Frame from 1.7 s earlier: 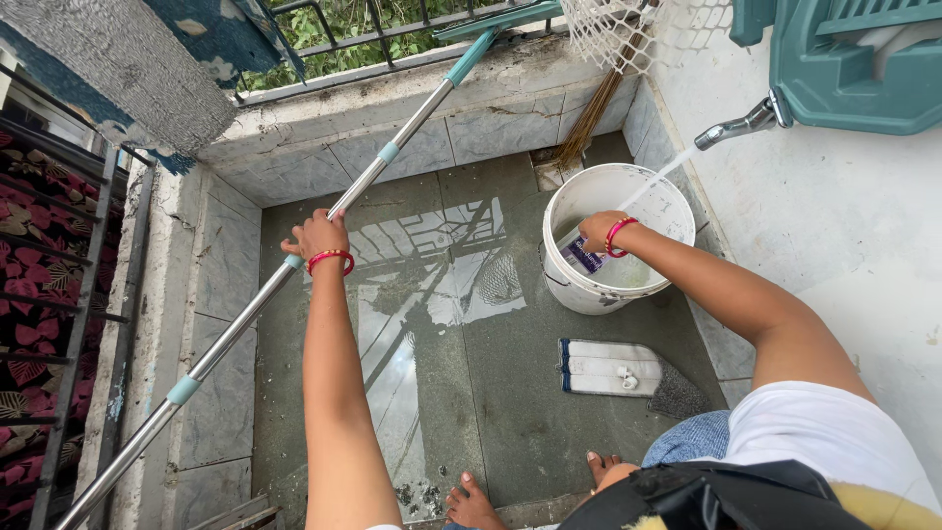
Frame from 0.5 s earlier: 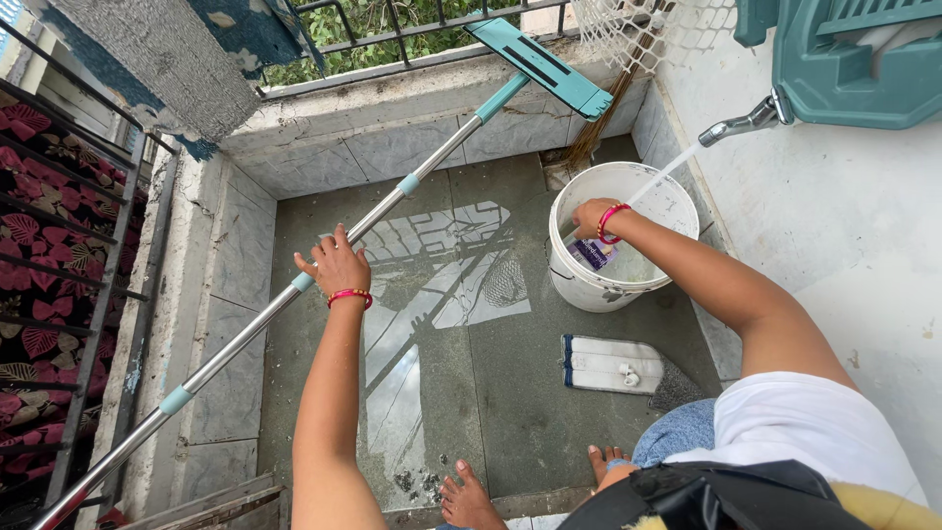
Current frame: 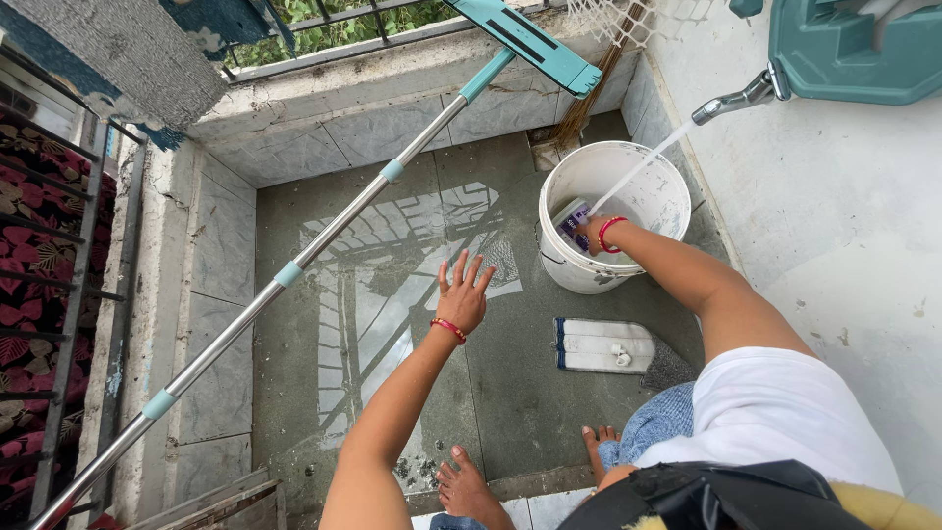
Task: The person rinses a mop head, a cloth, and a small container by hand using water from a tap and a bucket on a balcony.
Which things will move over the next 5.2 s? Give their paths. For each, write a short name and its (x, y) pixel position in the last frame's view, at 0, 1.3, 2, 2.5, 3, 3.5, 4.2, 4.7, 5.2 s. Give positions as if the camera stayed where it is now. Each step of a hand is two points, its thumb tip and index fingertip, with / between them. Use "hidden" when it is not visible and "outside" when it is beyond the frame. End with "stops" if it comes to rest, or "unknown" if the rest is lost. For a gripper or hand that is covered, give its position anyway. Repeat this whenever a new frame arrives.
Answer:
small white tub with purple label: (575, 224) (591, 193) (548, 323) (545, 321) (546, 334) (547, 336) (587, 205) (631, 215) (583, 235)
grey and white mop pad: (621, 350) (496, 318) (472, 318) stops
small white scrap: (620, 355) (620, 355) hidden hidden (516, 312) (512, 295) (521, 285) (550, 223) (392, 308)
left hand: (477, 290)/(490, 268) (464, 313)/(449, 300) (495, 325)/(491, 314) (504, 290)/(504, 285) (511, 297)/(509, 290) (515, 288)/(518, 289) (520, 276)/(531, 281) (551, 233)/(544, 217) (412, 319)/(397, 304)
right hand: (594, 255)/(571, 230) (606, 231)/(619, 220) (572, 351)/(574, 325) (560, 345)/(564, 320) (552, 342)/(558, 320) (549, 337)/(560, 318) (591, 208)/(620, 199) (623, 230)/(638, 226) (597, 236)/(603, 222)

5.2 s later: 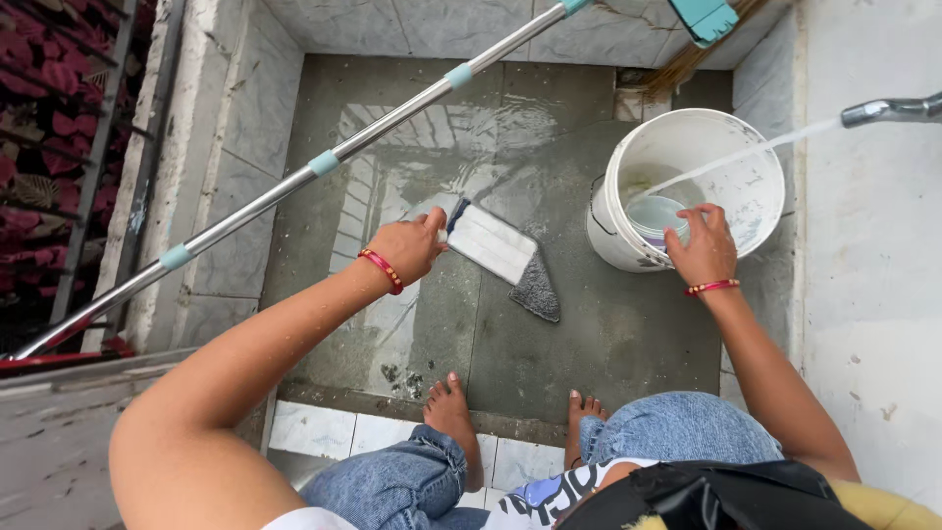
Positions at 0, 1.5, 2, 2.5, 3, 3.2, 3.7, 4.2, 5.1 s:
small white tub with purple label: (656, 224) hidden hidden hidden hidden hidden (651, 232) (651, 232) (679, 206)
small white scrap: (440, 234) (286, 478) (293, 459) stops
left hand: (447, 248)/(437, 227) (306, 495)/(308, 477) (317, 503)/(299, 491) (337, 474)/(322, 469) (331, 477)/(310, 475) (340, 452)/(316, 468) (394, 349)/(379, 342) (473, 321)/(468, 295) (554, 300)/(539, 281)
right hand: (666, 229)/(679, 216) (354, 429)/(340, 418) (354, 418)/(341, 407) (366, 422)/(352, 413) (353, 419)/(339, 407) (349, 391)/(335, 377) (346, 276)/(331, 255) (650, 204)/(647, 185) (673, 217)/(697, 206)

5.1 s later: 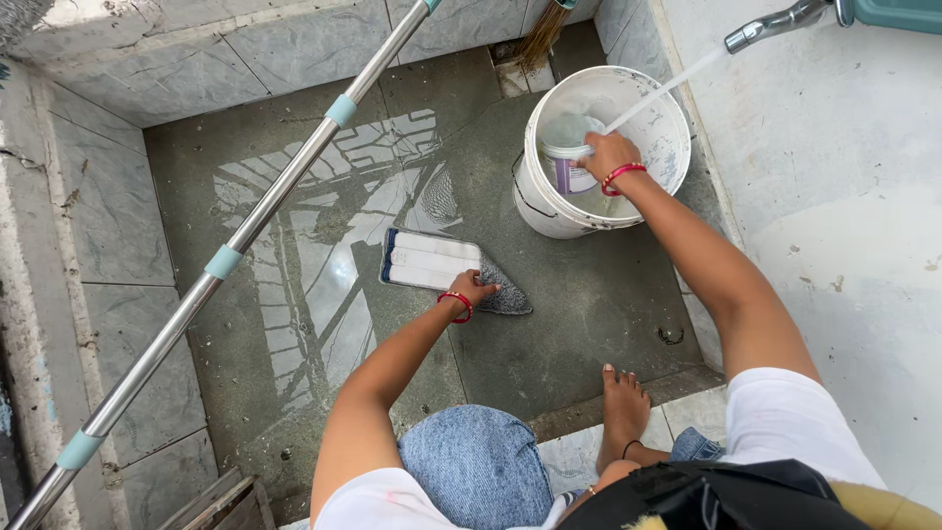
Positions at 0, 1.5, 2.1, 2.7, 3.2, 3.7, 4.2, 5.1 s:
small white tub with purple label: (571, 153) (517, 371) (518, 388) (579, 165) (557, 166) (565, 191) (536, 379) (550, 207)
grey and white mop pad: (453, 268) (448, 265) (447, 261) (446, 265) (441, 265) (445, 259) (453, 244) (445, 243)
left hand: (500, 287)/(477, 274) (459, 321)/(449, 314) (465, 318)/(451, 301) (445, 354)/(450, 321) (448, 366)/(448, 325) (486, 347)/(486, 312) (488, 328)/(510, 313) (494, 339)/(502, 310)
right hand: (570, 166)/(587, 145) (529, 372)/(539, 342) (512, 351)/(534, 351) (581, 193)/(598, 162) (552, 184)/(571, 165) (588, 245)/(613, 208) (534, 383)/(551, 357) (566, 235)/(594, 213)

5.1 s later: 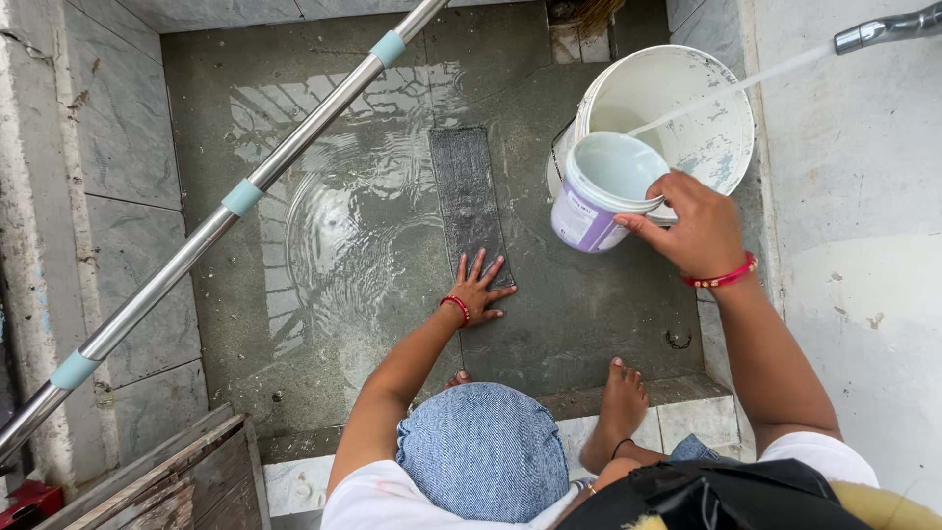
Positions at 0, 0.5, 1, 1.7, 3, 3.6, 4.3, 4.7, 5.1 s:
small white tub with purple label: (606, 191) (623, 176) (664, 121) (513, 341) (633, 140) (632, 122) (541, 314) (518, 335) (566, 270)
grey and white mop pad: (469, 208) (464, 209) (476, 251) (472, 264) (475, 264) (477, 259) (489, 239) (486, 249) (483, 271)
left hand: (501, 315)/(514, 287) (498, 319)/(509, 281) (509, 356)/(515, 317) (497, 285)/(500, 250) (502, 334)/(507, 299) (494, 337)/(495, 267) (494, 256)/(495, 240) (483, 246)/(482, 238) (477, 277)/(480, 241)
right hand: (616, 225)/(650, 206) (613, 195)/(623, 169) (652, 167)/(690, 147) (509, 326)/(535, 315) (630, 170)/(651, 144) (623, 166)/(658, 142) (541, 323)/(565, 294) (519, 328)/(537, 309) (571, 288)/(588, 272)

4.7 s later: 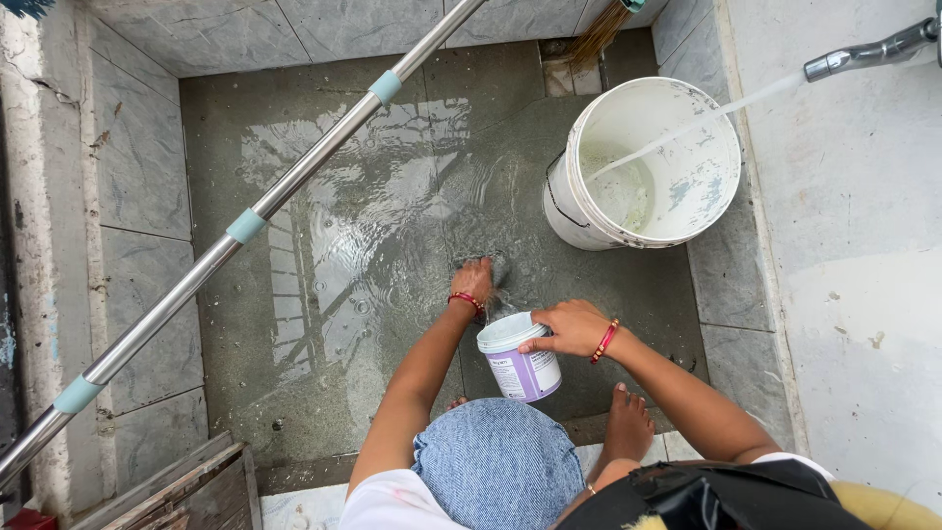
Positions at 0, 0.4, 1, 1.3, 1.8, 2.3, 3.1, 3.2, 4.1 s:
small white tub with purple label: (520, 356) (566, 293) (624, 293) stops
grey and white mop pad: (489, 275) (486, 296) (506, 307) (501, 289) (482, 276) (483, 269) (493, 282) (485, 276) (518, 297)
left hand: (486, 272)/(485, 265) (480, 302)/(483, 267) (471, 269)/(483, 258) (480, 277)/(504, 270) (470, 275)/(492, 268) (472, 269)/(495, 264) (465, 262)/(511, 265) (465, 255)/(503, 253) (520, 275)/(522, 284)
right hand: (521, 351)/(538, 332) (573, 311)/(589, 296) (490, 302)/(510, 255) (487, 275)/(510, 246) (475, 278)/(493, 248) (473, 282)/(493, 248) (495, 284)/(504, 259) (494, 298)/(501, 274) (533, 275)/(521, 281)

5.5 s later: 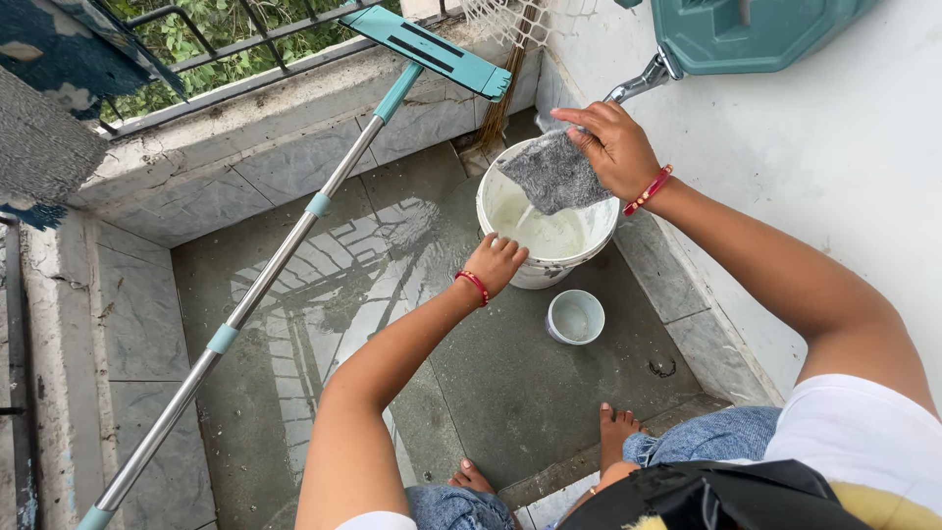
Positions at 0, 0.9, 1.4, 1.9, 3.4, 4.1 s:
grey and white mop pad: (556, 172) (521, 276) (516, 272) (514, 276) (508, 286) (536, 275)
round white bucket with wire handle: (548, 211) (525, 261) stops
left hand: (514, 263)/(523, 251) (484, 345)/(511, 320) (415, 430)/(441, 392) (415, 430)/(439, 392) (424, 441)/(443, 413) (417, 452)/(427, 432)
right hand: (568, 138)/(554, 114) (518, 233)/(515, 214) (503, 315)/(499, 276) (506, 308)/(497, 288) (488, 287)/(486, 278) (489, 302)/(491, 295)

